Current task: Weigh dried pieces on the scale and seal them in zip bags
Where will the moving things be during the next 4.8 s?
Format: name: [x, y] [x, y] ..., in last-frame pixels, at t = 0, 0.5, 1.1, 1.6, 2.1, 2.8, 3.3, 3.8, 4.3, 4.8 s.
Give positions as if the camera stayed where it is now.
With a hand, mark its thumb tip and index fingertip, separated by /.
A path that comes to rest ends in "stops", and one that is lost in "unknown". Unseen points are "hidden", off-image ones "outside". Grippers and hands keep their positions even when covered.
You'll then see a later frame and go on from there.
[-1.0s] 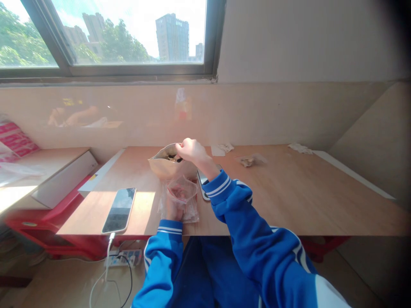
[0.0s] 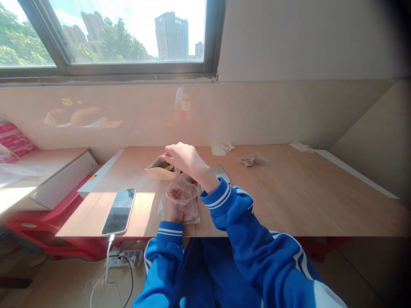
brown kraft paper pouch: [164, 171] [164, 168] [165, 162] [175, 155] stops
clear zip bag: [181, 193] [181, 194] [183, 195] [192, 193] [209, 194] [198, 192] [201, 183] [186, 196] [182, 196] [182, 197]
left hand: [180, 189]/[178, 187] [177, 188]/[178, 188] [177, 185]/[182, 183] [185, 190]/[187, 185] [195, 187]/[200, 186] [180, 186]/[184, 185] [193, 199]/[192, 202] [171, 195]/[172, 201] [164, 202]/[165, 204] [165, 201]/[163, 203]
right hand: [164, 156]/[169, 160] [160, 146]/[170, 151] [178, 153]/[174, 152] [194, 178]/[196, 174] [213, 180]/[212, 180] [206, 201]/[210, 192] [210, 192]/[212, 186] [233, 184]/[230, 180] [241, 166]/[242, 157] [243, 170]/[240, 165]

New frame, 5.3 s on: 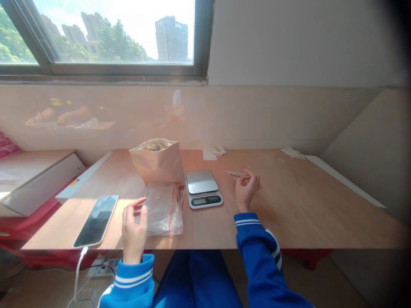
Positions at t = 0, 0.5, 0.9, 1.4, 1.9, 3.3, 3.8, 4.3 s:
clear zip bag: [244, 178] [218, 225] [197, 229] [180, 214] [180, 215] [177, 215] [179, 219] [194, 219]
bunch of dried tan pieces: [234, 181] [222, 222] [196, 221] hidden hidden hidden [186, 214] [192, 215]
left hand: [145, 207]/[145, 201] [193, 217]/[195, 203] [185, 212]/[181, 222] [174, 208]/[177, 220] [181, 210]/[178, 221] [179, 211]/[176, 223] [165, 211]/[160, 224] [171, 206]/[182, 202]
right hand: [244, 181]/[245, 173] [241, 199]/[246, 194] [226, 195]/[231, 189] [177, 219]/[183, 225] [183, 215]/[180, 227] [181, 217]/[181, 225] [205, 204]/[206, 213] [219, 198]/[214, 211]

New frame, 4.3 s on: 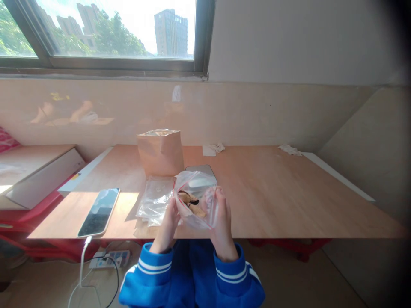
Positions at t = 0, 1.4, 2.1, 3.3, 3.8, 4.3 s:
clear zip bag: [195, 201] [192, 200] [184, 193] [174, 189] [158, 193] [155, 192]
bunch of dried tan pieces: [192, 204] [190, 212] [186, 204] [188, 199] [194, 188] [165, 144]
left hand: [171, 197]/[183, 194] [185, 211]/[185, 194] [177, 207]/[176, 191] [169, 199]/[171, 191] [153, 201]/[154, 195] [151, 200]/[154, 197]
right hand: [218, 189]/[213, 200] [198, 195]/[199, 187] [196, 203]/[195, 198] [190, 195]/[187, 194] [200, 188]/[199, 187] [168, 143]/[167, 139]

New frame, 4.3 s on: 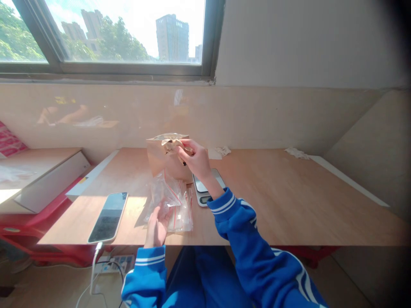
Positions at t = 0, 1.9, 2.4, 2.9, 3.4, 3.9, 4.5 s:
brown kraft paper pouch: [167, 159] [166, 167] [164, 167] [164, 169] [159, 168] [163, 174] [160, 168]
bunch of dried tan pieces: [177, 148] [172, 156] [162, 155] [166, 159] [167, 161] [169, 164] hidden
right hand: [180, 147]/[179, 143] [167, 147]/[174, 156] [159, 147]/[169, 151] [162, 143]/[175, 155] [151, 144]/[166, 157] [171, 130]/[170, 156] [157, 135]/[167, 142]

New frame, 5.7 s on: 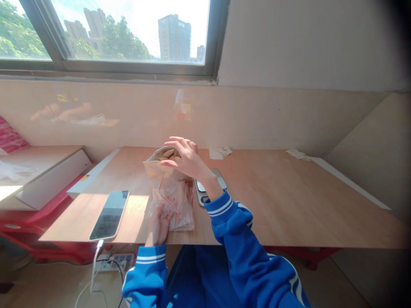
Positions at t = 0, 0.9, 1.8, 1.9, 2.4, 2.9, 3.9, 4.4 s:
brown kraft paper pouch: [166, 169] [178, 155] stops
clear zip bag: [167, 199] [180, 195] [188, 215] [179, 211] [173, 195] [170, 200] [171, 203] [171, 203]
left hand: [164, 203]/[166, 198] [168, 205]/[172, 197] [174, 198]/[174, 198] [163, 196]/[164, 197] [171, 202]/[159, 195] [162, 199]/[148, 183] [199, 191]/[194, 185] unknown
right hand: [164, 159]/[166, 146] [194, 170]/[189, 174] [205, 192]/[196, 195] [204, 196]/[195, 194] [188, 205]/[192, 206] [202, 203]/[199, 205] [228, 202]/[225, 194] [233, 206]/[228, 204]

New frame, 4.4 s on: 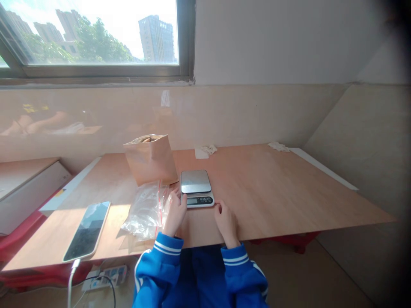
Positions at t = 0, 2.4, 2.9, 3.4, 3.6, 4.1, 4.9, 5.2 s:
pinch of dark dried pieces: hidden hidden [177, 137] [198, 179] stops
pinch of brown dried pieces: hidden hidden hidden hidden hidden hidden [147, 129] [202, 177]
right hand: [219, 205]/[214, 204] [228, 196]/[222, 196] stops

